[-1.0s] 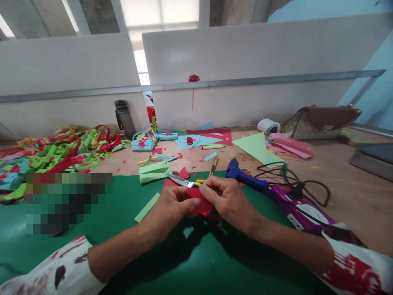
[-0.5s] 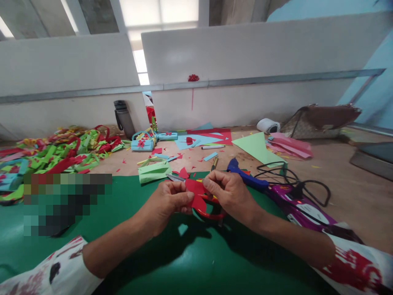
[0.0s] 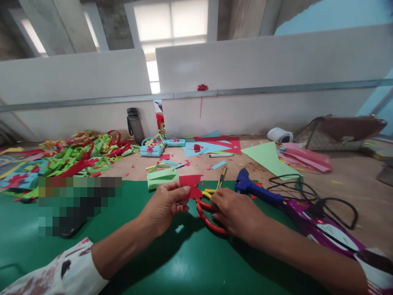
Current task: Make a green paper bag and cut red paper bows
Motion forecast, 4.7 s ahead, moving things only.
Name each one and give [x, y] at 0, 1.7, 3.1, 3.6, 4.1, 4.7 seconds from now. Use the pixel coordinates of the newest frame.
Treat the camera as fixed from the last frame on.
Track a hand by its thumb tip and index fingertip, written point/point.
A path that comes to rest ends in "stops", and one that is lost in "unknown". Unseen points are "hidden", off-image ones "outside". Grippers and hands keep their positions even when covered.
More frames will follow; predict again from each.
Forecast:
red paper bow cutout: [190, 186] [186, 152] [188, 157] stops
large scissors with red and yellow handles: [203, 199] hidden hidden [236, 195] stops
left hand: [194, 189]/[188, 189] [189, 154]/[182, 155] [191, 158]/[187, 159] [192, 158]/[189, 159] stops

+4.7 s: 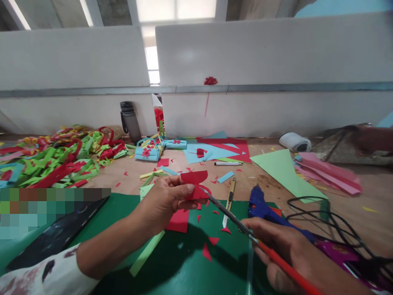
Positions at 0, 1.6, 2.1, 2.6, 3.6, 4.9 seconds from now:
red paper bow cutout: [195, 184] [195, 185] [194, 186] [195, 185] [194, 186] [185, 182]
left hand: [199, 187]/[195, 187] [199, 186]/[198, 188] [199, 186]/[197, 187] [199, 186]/[198, 187] [198, 186]/[194, 183] [185, 185]/[177, 189]

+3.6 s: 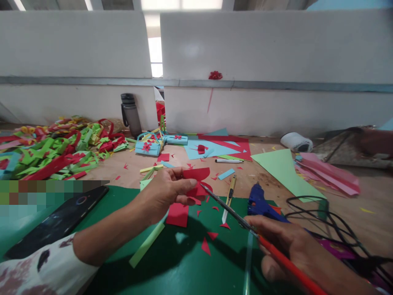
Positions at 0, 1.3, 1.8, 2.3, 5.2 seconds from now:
red paper bow cutout: [196, 181] [188, 176] [192, 176] [194, 177] [198, 182]
large scissors with red and yellow handles: [257, 235] [256, 232] [254, 234] [255, 240] [256, 244]
left hand: [201, 181]/[197, 178] [189, 179]/[181, 184] [197, 180]/[188, 184] [199, 181]/[192, 184] [205, 186]/[197, 189]
right hand: [260, 270]/[237, 239] [260, 259]/[241, 230] [261, 255]/[234, 230] [269, 262]/[232, 240] [251, 276]/[236, 251]

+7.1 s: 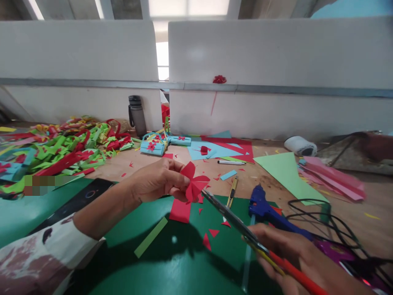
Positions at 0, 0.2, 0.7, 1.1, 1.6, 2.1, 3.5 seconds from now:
red paper bow cutout: [192, 182] [194, 186] [195, 190] [196, 191] [196, 192] [196, 192] [197, 187]
left hand: [193, 184]/[189, 184] [194, 191]/[192, 191] [197, 196]/[191, 194] [197, 197]/[193, 195] [196, 196]/[193, 195] [196, 197]/[194, 195] [199, 191]/[191, 191]
right hand: [251, 260]/[245, 258] [254, 265]/[247, 263] [264, 291]/[250, 266] [260, 283]/[245, 267] [258, 289]/[248, 268] [258, 287]/[249, 268] [255, 271]/[247, 258]

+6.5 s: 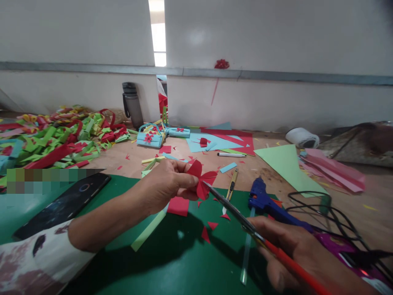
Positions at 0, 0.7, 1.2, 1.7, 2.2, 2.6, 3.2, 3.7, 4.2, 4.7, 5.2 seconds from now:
red paper bow cutout: [201, 179] [200, 178] [204, 177] [228, 216] [230, 222] [231, 223] stops
large scissors with red and yellow handles: [258, 237] [273, 224] [287, 213] [270, 215] [268, 221] [270, 221] [270, 221] stops
left hand: [207, 184]/[200, 185] [205, 182]/[198, 182] [206, 182]/[200, 182] [232, 220]/[231, 225] [232, 226]/[231, 229] [234, 229]/[234, 236] [234, 226]/[230, 231] stops

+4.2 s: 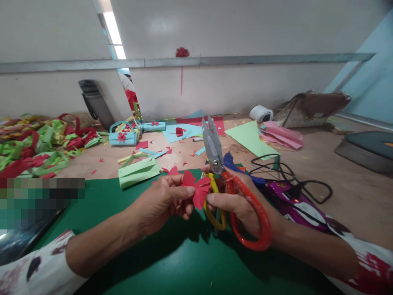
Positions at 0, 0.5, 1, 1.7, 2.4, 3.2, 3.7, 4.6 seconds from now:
red paper bow cutout: [197, 188] [197, 189] [197, 190] [197, 190] [198, 190] [197, 192] [197, 192] [195, 196]
left hand: [200, 190]/[197, 194] [198, 190]/[197, 194] [199, 191]/[197, 195] [199, 192]/[197, 196] [201, 194]/[199, 195] [201, 194]/[194, 195] [202, 195]/[198, 194] [205, 196]/[198, 200]
right hand: [207, 197]/[201, 173] [208, 192]/[201, 178] [208, 193]/[206, 190] [208, 193]/[203, 186] [210, 195]/[201, 184] [207, 199]/[201, 178] stops

